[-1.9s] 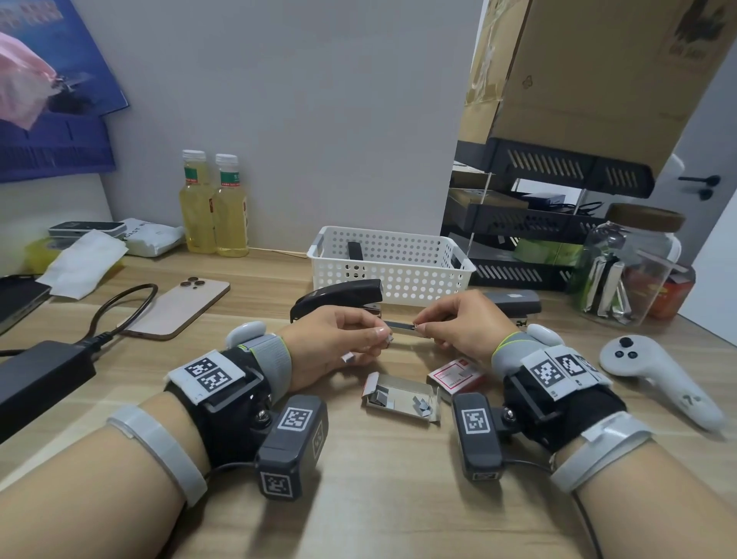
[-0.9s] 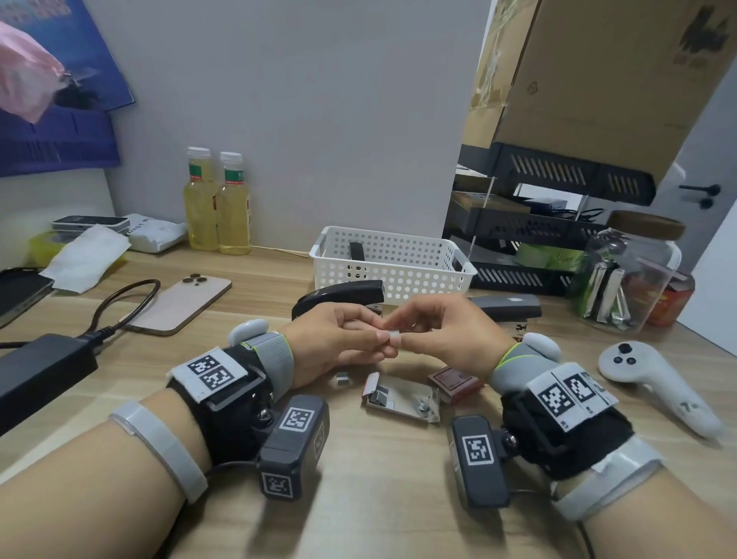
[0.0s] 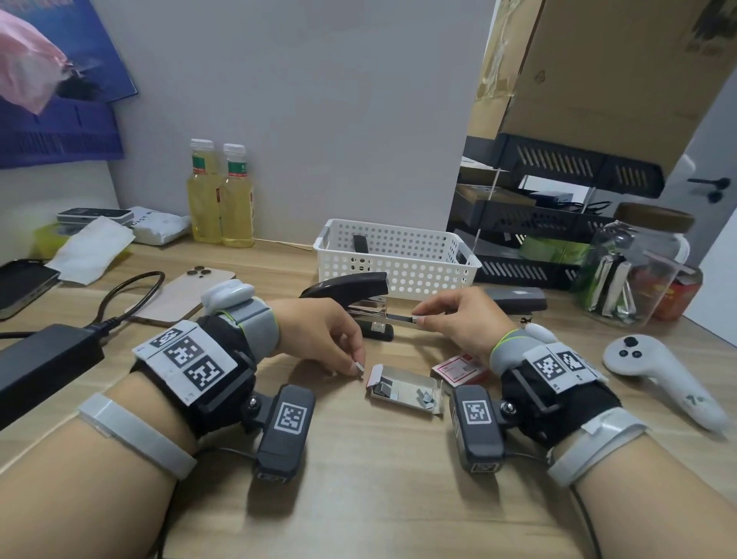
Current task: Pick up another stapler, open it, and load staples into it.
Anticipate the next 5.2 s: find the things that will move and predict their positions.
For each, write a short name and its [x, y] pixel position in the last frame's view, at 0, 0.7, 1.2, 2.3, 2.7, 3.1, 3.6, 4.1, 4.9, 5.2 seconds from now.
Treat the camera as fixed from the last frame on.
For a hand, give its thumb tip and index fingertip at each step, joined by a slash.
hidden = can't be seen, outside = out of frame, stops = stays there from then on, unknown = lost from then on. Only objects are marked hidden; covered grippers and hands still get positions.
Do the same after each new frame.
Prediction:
open cardboard staple tray: [404, 391] [404, 391] [404, 391] [404, 391] [404, 398] [407, 402] stops
short staple strip: [358, 368] [392, 324] [396, 325] [408, 319] [407, 319] [407, 319] [407, 320] [400, 320] [411, 305] [405, 317]
left hand: [359, 372]/[362, 369] [386, 326]/[387, 323] [394, 326]/[388, 321] [396, 375]/[401, 372] [385, 378]/[395, 377] [390, 397]/[391, 383] [387, 395]/[387, 382] [386, 400]/[390, 383] stops
right hand: [416, 317]/[416, 315] [425, 299]/[415, 312] [394, 320]/[398, 323] [405, 318]/[411, 318] [407, 316]/[409, 320] [405, 323]/[405, 318] [408, 323]/[411, 322] [402, 321]/[398, 320] [410, 308]/[412, 303] [404, 317]/[404, 315]

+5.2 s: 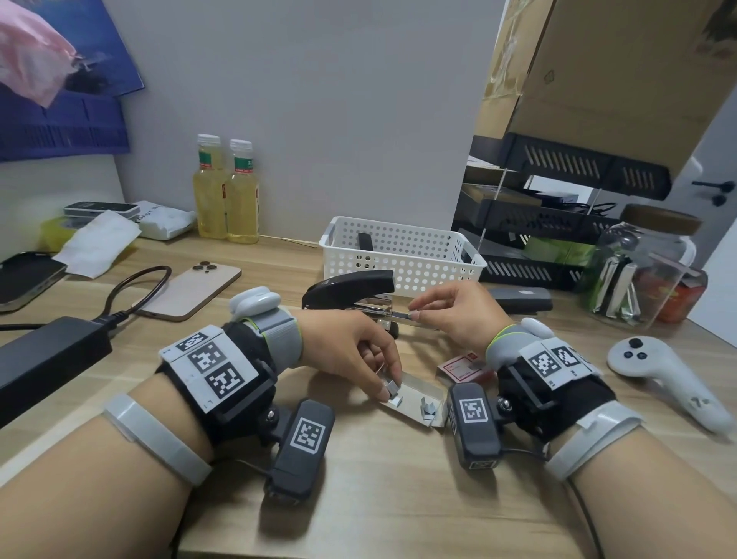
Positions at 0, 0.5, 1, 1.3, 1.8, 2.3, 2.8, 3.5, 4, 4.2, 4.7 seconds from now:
short staple strip: [393, 388] [391, 386] [392, 383] [392, 383] [391, 380] [395, 334] [393, 326] [413, 303] [408, 310] [412, 306] [399, 310]
left hand: [393, 396]/[400, 379] [390, 394]/[392, 377] [396, 388]/[393, 375] [394, 394]/[396, 375] [396, 388]/[396, 372] [394, 344]/[397, 331] [383, 331]/[399, 314] [381, 333]/[391, 328] stops
right hand: [411, 315]/[410, 312] [407, 314]/[406, 311] [406, 318]/[406, 316] [421, 295]/[409, 297] [432, 285]/[418, 290] [411, 310]/[402, 312] [399, 326]/[397, 320] [418, 301]/[423, 293] [412, 309]/[424, 280] [413, 300]/[420, 285] [401, 313]/[400, 312]

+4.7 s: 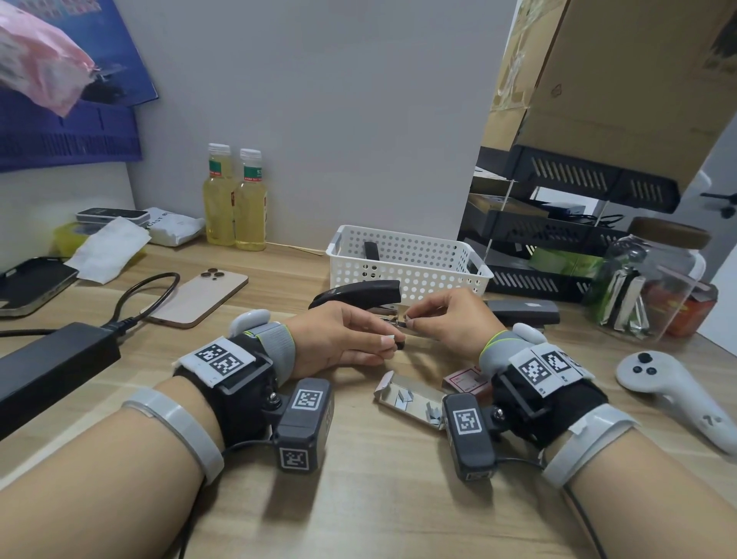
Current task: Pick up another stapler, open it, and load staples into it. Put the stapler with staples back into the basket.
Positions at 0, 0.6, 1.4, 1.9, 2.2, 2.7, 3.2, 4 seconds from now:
black stapler: [363, 300] [363, 300] [363, 300] [366, 311] [365, 311] [363, 310] [370, 227] [389, 251]
left hand: [390, 345]/[403, 339] [391, 347]/[402, 343] [407, 384]/[421, 377] [356, 296]/[357, 273] [358, 299]/[358, 286] [358, 297]/[360, 289] [350, 203]/[346, 194] [341, 244]/[335, 238]
right hand: [407, 323]/[407, 322] [409, 313]/[408, 318] [441, 299]/[427, 316] [453, 326]/[445, 327] [425, 324]/[412, 311] [414, 322]/[401, 308] [373, 209]/[387, 216] [387, 243]/[393, 243]

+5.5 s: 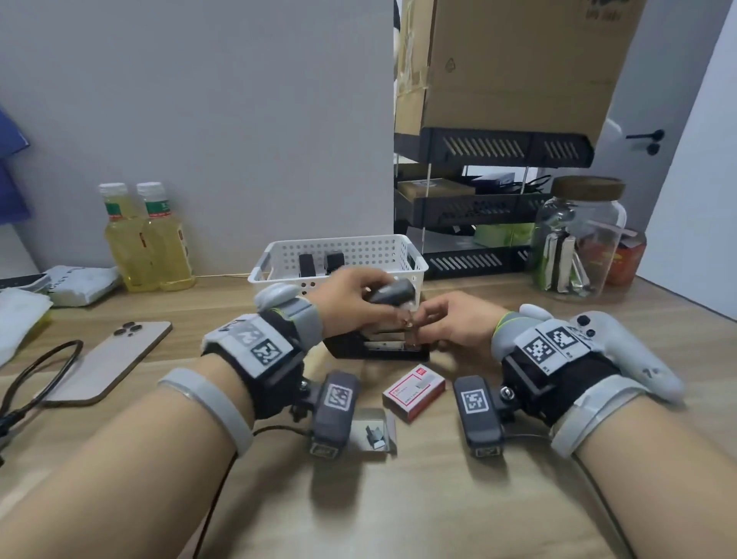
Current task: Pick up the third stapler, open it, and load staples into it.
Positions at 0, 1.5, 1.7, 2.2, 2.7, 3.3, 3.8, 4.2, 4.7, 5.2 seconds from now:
grey-topped stapler: [380, 323] [306, 345] stops
open cardboard staple tray: [372, 432] [352, 434] [345, 442] [346, 440] [352, 438] [345, 436] [356, 432] stops
bunch of staple pieces: [375, 437] hidden hidden hidden [350, 424] [350, 383] [343, 346] [342, 359] stops
left hand: [406, 314]/[401, 294] [346, 431]/[350, 417] [344, 440]/[351, 416] [354, 428]/[349, 413] [342, 433]/[362, 422] [347, 387]/[351, 379] [360, 330]/[369, 336] [353, 343]/[372, 344] [349, 356]/[371, 354] [351, 347]/[370, 354]
right hand: [407, 342]/[412, 335] [379, 438]/[360, 436] [372, 461]/[362, 440] [376, 449]/[371, 440] [386, 426]/[384, 422] [362, 447]/[366, 431] [359, 341]/[365, 336] [388, 304]/[389, 299] [411, 329]/[410, 322] [410, 330]/[411, 328]

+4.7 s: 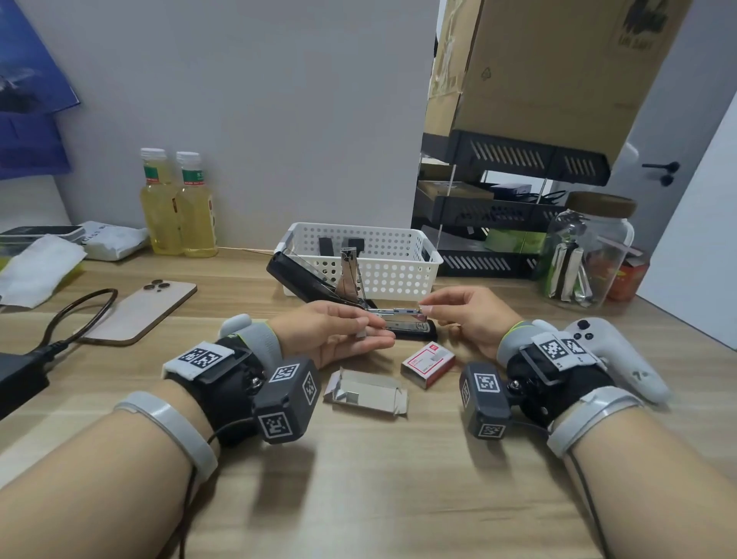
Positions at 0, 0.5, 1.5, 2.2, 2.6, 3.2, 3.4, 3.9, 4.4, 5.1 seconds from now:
bunch of staple pieces: [362, 334] [360, 334] [348, 339] [348, 339] [341, 340] [347, 340] [345, 340] [346, 341] [349, 340] [354, 341]
left hand: [364, 328]/[384, 330] [367, 321]/[383, 329] [373, 322]/[387, 325] [374, 319]/[384, 327] [376, 313]/[392, 327] [371, 324]/[391, 320] [375, 325]/[389, 324] stops
right hand: [422, 313]/[422, 307] [420, 314]/[421, 313] [426, 303]/[416, 313] [409, 294]/[410, 291] [405, 315]/[408, 312] [401, 311]/[405, 310] [412, 297]/[414, 294] [413, 298]/[414, 291] [405, 315]/[405, 311] [417, 296]/[404, 306]

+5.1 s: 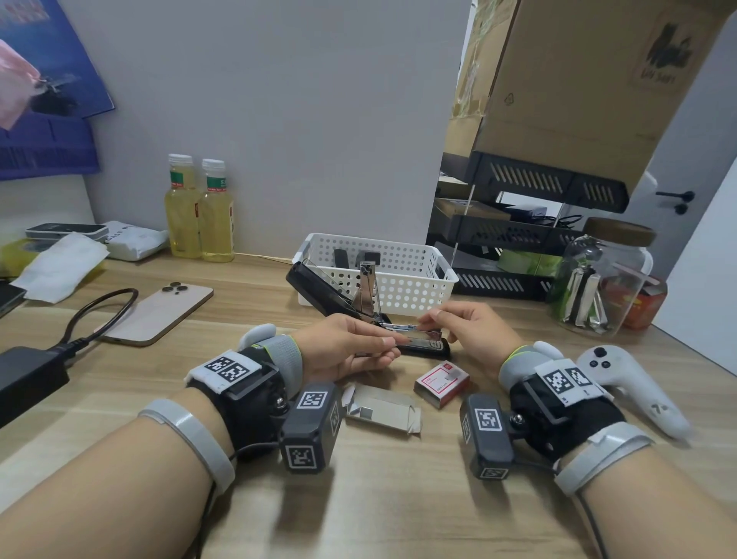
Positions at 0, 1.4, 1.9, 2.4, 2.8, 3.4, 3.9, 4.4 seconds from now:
bunch of staple pieces: [368, 355] [368, 354] [371, 353] [383, 345] [386, 340] [392, 349] [407, 318] [398, 328]
left hand: [390, 345]/[404, 341] [364, 364]/[400, 342] [372, 361]/[401, 344] [385, 336]/[399, 344] [387, 332]/[403, 333] [392, 347]/[401, 341] [391, 326]/[391, 341] [390, 325]/[392, 340]
right hand: [432, 313]/[419, 323] [424, 320]/[423, 316] [415, 329]/[416, 326] [411, 325]/[413, 324] [426, 310]/[413, 322] [395, 352]/[393, 342] [406, 321]/[408, 318] [401, 331]/[403, 327]

